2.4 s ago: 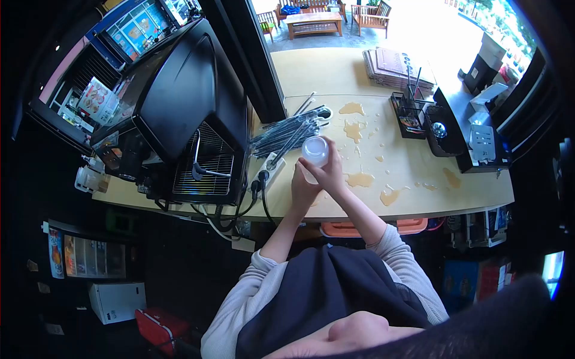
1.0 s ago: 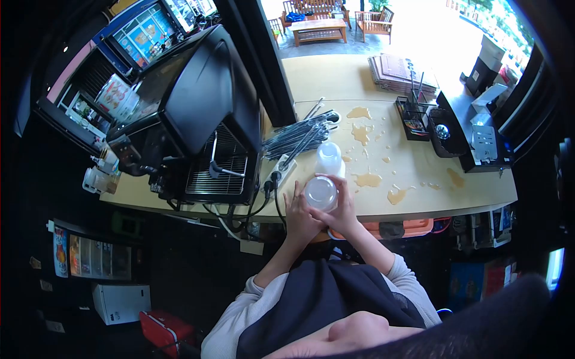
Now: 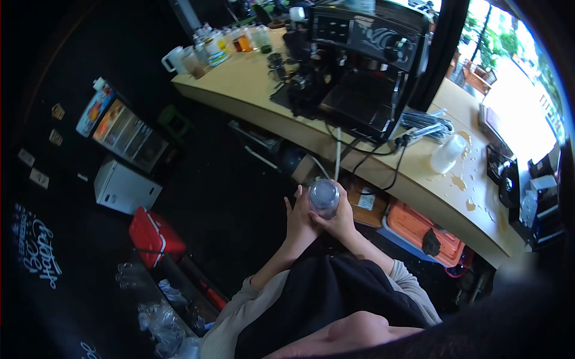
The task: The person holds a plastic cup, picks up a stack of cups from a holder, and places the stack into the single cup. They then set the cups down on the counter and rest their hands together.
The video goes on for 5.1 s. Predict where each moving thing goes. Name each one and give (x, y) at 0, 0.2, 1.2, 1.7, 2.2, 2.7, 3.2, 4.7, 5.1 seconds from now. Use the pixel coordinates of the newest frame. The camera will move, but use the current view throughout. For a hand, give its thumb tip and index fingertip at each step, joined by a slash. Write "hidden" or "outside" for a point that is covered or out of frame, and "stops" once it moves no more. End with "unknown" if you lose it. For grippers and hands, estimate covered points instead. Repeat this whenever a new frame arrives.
clear plastic cup: (323, 197) (294, 207) (205, 146) (211, 122) (210, 99) (209, 95) (230, 82) (282, 20) (296, 5)
left hand: (326, 216)/(308, 188) (300, 224)/(282, 199) (220, 162)/(205, 146) (217, 136)/(207, 123) (212, 109)/(207, 97) (210, 107)/(209, 94) (226, 94)/(228, 80) (274, 34)/(274, 25) (278, 30)/(280, 27)
right hand: (310, 212)/(332, 179) (282, 222)/(300, 188) (200, 159)/(205, 128) (202, 132)/(213, 108) (199, 105)/(213, 88) (198, 100)/(213, 86) (217, 85)/(234, 75) (268, 22)/(285, 14) (281, 7)/(299, 1)

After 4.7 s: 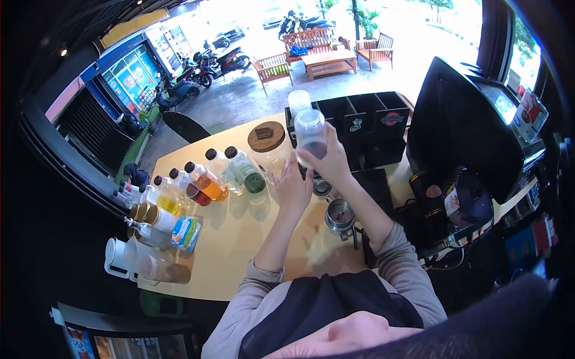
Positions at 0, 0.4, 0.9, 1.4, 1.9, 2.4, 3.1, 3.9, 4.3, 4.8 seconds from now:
clear plastic cup: (311, 132) (302, 90) (298, 90) (297, 100) (299, 101) stops
left hand: (311, 168)/(291, 149) (307, 155)/(294, 145) (308, 158)/(299, 150) (309, 162)/(300, 154) (309, 167)/(301, 159) (299, 174)/(293, 162) (314, 265)/(310, 246) (326, 342)/(328, 325) (374, 353)/(383, 336) (457, 350)/(465, 336)
right hand: (299, 152)/(323, 121) (289, 104)/(316, 79) (288, 102)/(313, 71) (291, 115)/(310, 84) (292, 118)/(310, 92) (295, 125)/(321, 91) (315, 267)/(315, 245) (328, 347)/(334, 330) (375, 356)/(388, 341) (457, 353)/(469, 339)

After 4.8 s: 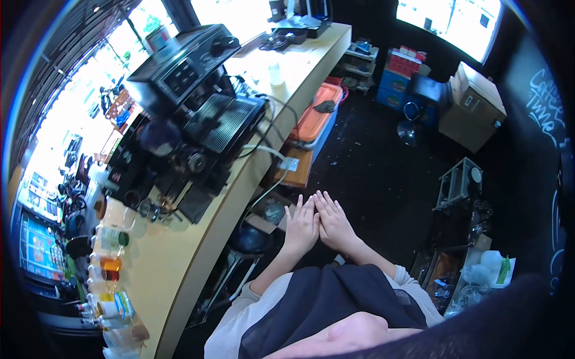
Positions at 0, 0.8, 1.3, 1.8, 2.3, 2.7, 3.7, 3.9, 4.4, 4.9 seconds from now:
clear plastic cup: (276, 75) (276, 75) (276, 75) (276, 75) (276, 75) (276, 75) (267, 69) stops
left hand: (318, 213)/(312, 196) (355, 155)/(349, 144) (333, 96)/(326, 91) (311, 85)/(302, 81) (290, 67)/(278, 63) (284, 77)/(263, 76) (279, 77)/(262, 79) stops
right hand: (319, 216)/(316, 195) (358, 157)/(353, 140) (335, 100)/(329, 86) (312, 87)/(305, 77) (292, 66)/(283, 58) (278, 67)/(274, 49) (269, 63)/(265, 54) stops

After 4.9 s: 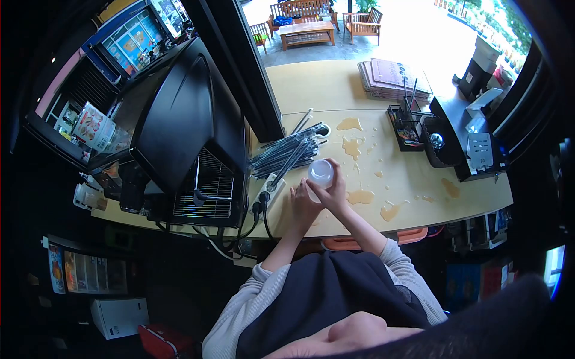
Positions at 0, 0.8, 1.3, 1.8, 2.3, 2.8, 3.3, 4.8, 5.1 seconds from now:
clear plastic cup: (321, 173) (331, 151) (338, 152) (331, 155) (320, 168) (321, 171) (322, 171) (327, 209) (304, 230)
left hand: (329, 198)/(305, 177) (332, 198)/(307, 176) (332, 198)/(307, 176) (334, 196)/(308, 176) (333, 196)/(305, 172) (334, 196)/(307, 171) (335, 197)/(310, 171) (335, 225)/(309, 188) (315, 244)/(290, 213)
right hand: (308, 180)/(325, 156) (317, 157)/(337, 129) (323, 158)/(343, 130) (316, 164)/(335, 133) (309, 178)/(324, 149) (311, 179)/(327, 155) (310, 178)/(326, 155) (311, 221)/(334, 187) (286, 248)/(305, 214)

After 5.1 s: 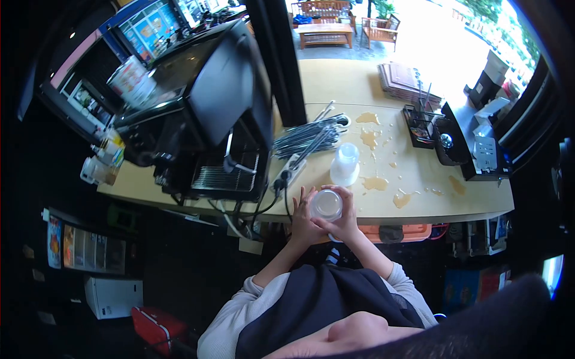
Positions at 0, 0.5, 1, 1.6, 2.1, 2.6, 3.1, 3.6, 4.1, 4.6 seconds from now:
clear plastic cup: (326, 205) (231, 279) (183, 323) (151, 308) (119, 278) (114, 255) (101, 225) (108, 199) (115, 163) (121, 148)
left hand: (334, 221)/(313, 188) (261, 270)/(231, 250) (210, 312)/(183, 304) (180, 307)/(159, 300) (139, 282)/(125, 279) (130, 260)/(122, 256) (117, 229)/(110, 224) (123, 206)/(120, 197) (131, 171)/(129, 161) (138, 157)/(136, 144)
right hand: (311, 217)/(333, 184) (237, 281)/(236, 251) (195, 325)/(182, 301) (162, 315)/(149, 292) (128, 287)/(120, 266) (123, 263)/(117, 245) (110, 231)/(109, 216) (117, 205)/(118, 192) (123, 170)/(128, 157) (131, 155)/(136, 142)

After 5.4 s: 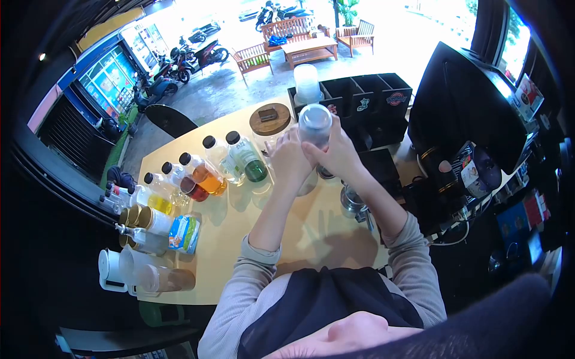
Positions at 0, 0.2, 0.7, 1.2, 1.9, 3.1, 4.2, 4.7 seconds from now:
clear plastic cup: (315, 126) (310, 98) (308, 63) (304, 71) (306, 77) stops
left hand: (324, 145)/(294, 124) (320, 128)/(288, 103) (305, 134)/(295, 128) (313, 142)/(299, 133) (312, 152)/(298, 140) (321, 261)/(315, 239) (386, 342)/(394, 326) (466, 325)/(479, 310)
right hand: (304, 145)/(325, 116) (300, 109)/(323, 83) (297, 70)/(322, 48) (294, 81)/(315, 52) (300, 97)/(323, 66) (325, 264)/(322, 242) (387, 347)/(400, 330) (467, 330)/(481, 314)

